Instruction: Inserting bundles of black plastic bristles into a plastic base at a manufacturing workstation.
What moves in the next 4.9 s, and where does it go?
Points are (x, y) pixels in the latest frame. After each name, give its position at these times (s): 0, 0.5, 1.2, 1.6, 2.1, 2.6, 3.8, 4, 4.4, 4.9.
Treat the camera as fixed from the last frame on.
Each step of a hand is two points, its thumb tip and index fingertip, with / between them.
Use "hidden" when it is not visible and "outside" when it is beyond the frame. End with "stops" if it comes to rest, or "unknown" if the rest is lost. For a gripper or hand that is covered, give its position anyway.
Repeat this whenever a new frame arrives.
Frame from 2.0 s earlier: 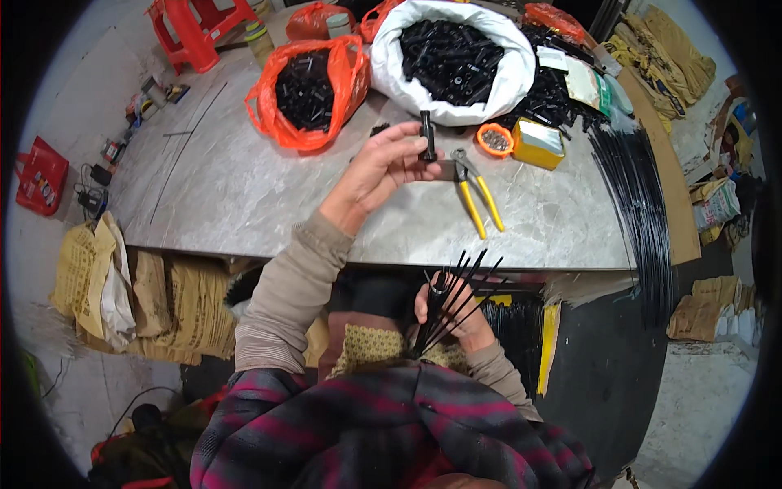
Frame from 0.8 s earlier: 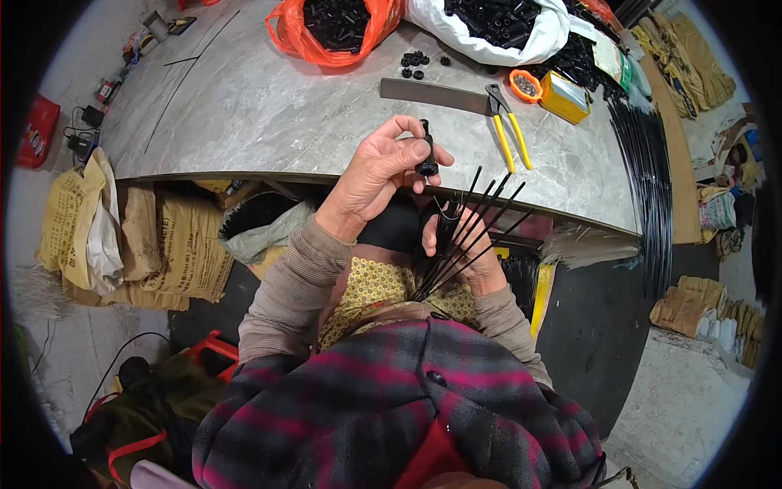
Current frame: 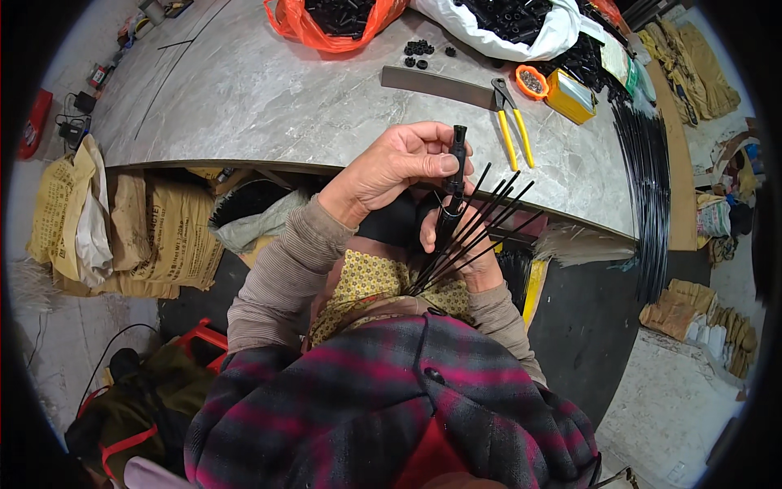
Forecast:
black plastic tubular base: (456, 161) (468, 166) (468, 177) (457, 181) (442, 187) (475, 177) (509, 183) (513, 190) (528, 196) (545, 212)
bundle of thin black rods: (462, 237) (467, 240) (473, 241) (473, 239) (472, 242) (481, 236) (498, 239) (502, 242) (508, 247) (522, 251)
left hand: (456, 163)/(467, 148) (462, 170)/(481, 152) (463, 198)/(481, 178) (454, 202)/(467, 180) (440, 205)/(444, 186) (472, 187)/(479, 175) (509, 189)/(525, 162) (510, 192)/(531, 172) (514, 199)/(535, 192) (513, 236)/(515, 224)
right hand: (454, 214)/(436, 210) (455, 207)/(445, 221) (466, 211)/(435, 212) (463, 214)/(435, 216) (443, 213)/(422, 215) (473, 209)/(441, 199) (495, 198)/(479, 212) (494, 197)/(477, 205) (504, 203)/(493, 219) (514, 216)/(501, 225)

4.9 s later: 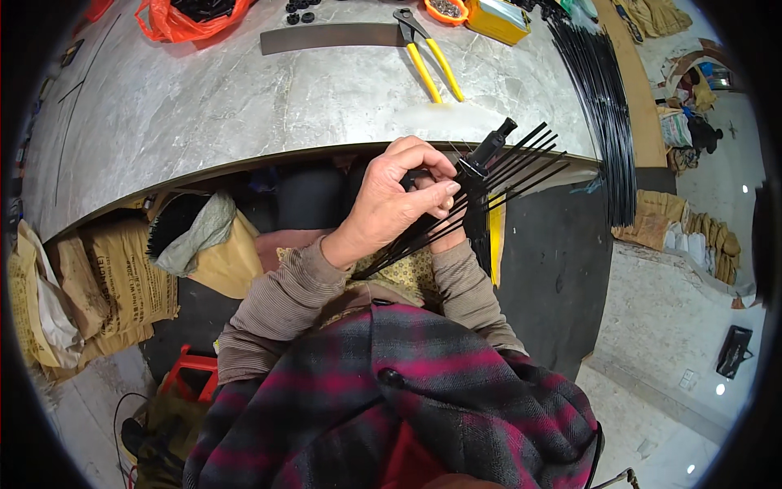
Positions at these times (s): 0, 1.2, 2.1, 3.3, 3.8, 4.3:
black plastic tubular base: (487, 149) (476, 134) (472, 131) (465, 128) (472, 133) (470, 132)
bundle of thin black rods: (470, 199) (456, 196) stops
left hand: (452, 189)/(451, 175) (484, 139)/(474, 127) (476, 137)/(477, 126) (471, 135)/(482, 106) (480, 137)/(497, 135) (471, 138)/(488, 140)
right hand: (452, 161)/(439, 175) (454, 149)/(443, 173) (442, 153)/(438, 169) (437, 154)/(434, 171) (455, 150)/(442, 172) (441, 156)/(439, 173)

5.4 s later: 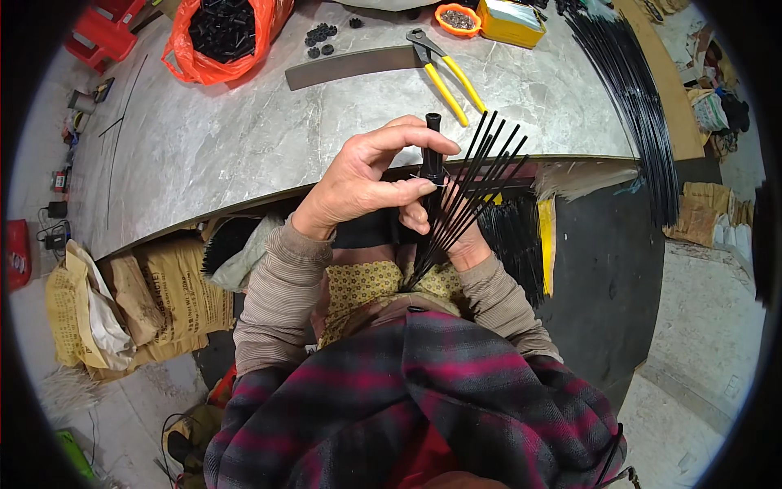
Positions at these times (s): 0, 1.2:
left hand: (429, 195)/(448, 153) (413, 190)/(417, 124)
right hand: (455, 176)/(411, 185) (420, 202)/(405, 185)

